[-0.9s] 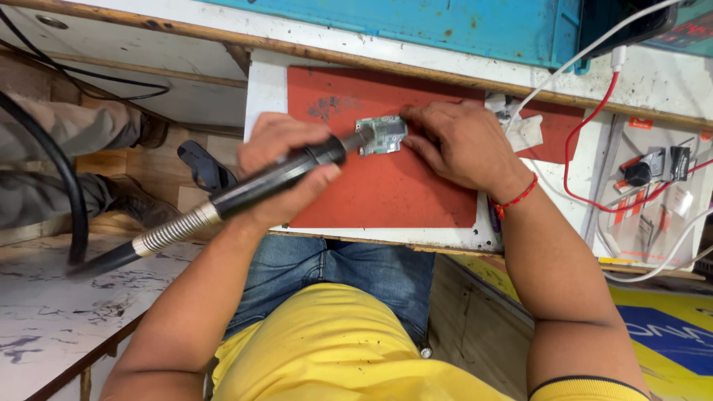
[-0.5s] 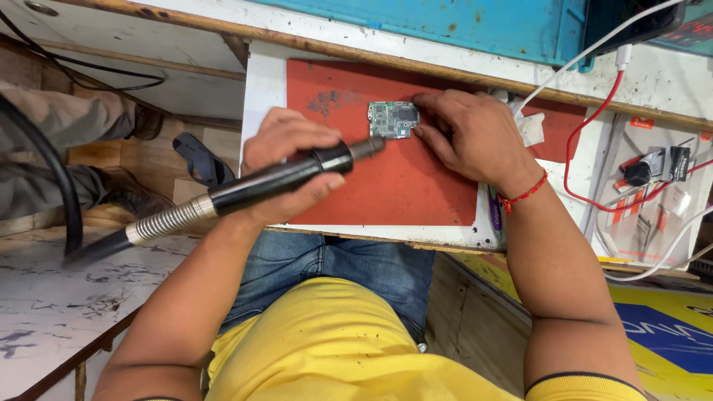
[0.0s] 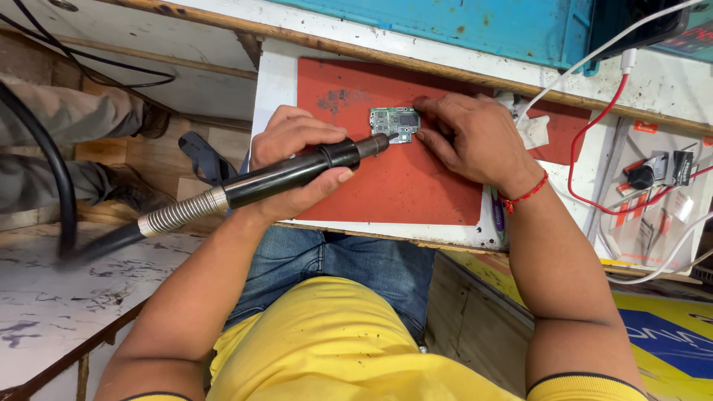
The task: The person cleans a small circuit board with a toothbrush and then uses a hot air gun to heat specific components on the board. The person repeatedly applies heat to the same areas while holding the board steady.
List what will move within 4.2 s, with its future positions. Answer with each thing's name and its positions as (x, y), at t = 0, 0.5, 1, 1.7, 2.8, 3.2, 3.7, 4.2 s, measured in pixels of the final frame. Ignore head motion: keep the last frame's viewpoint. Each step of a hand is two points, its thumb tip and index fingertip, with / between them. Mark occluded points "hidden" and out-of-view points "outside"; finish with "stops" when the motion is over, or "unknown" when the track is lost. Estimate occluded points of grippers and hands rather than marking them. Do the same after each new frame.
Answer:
black hot air gun: (287, 175) (289, 178) (285, 175) (286, 182) (267, 160) (273, 165) stops
small green circuit board: (394, 124) (383, 130) (380, 136) (387, 125) (396, 120) (395, 121) (378, 137) (379, 138)
left hand: (349, 173)/(339, 138) (350, 183)/(344, 143) (349, 177)/(340, 139) (350, 190)/(343, 152) (323, 141)/(307, 115) (337, 157)/(321, 121) (338, 153)/(322, 118) (344, 163)/(333, 133)
right hand: (422, 135)/(419, 105) (412, 142)/(407, 114) (410, 143)/(406, 118) (415, 136)/(416, 109) (425, 130)/(423, 103) (422, 132)/(420, 106) (410, 144)/(407, 120) (410, 146)/(406, 120)

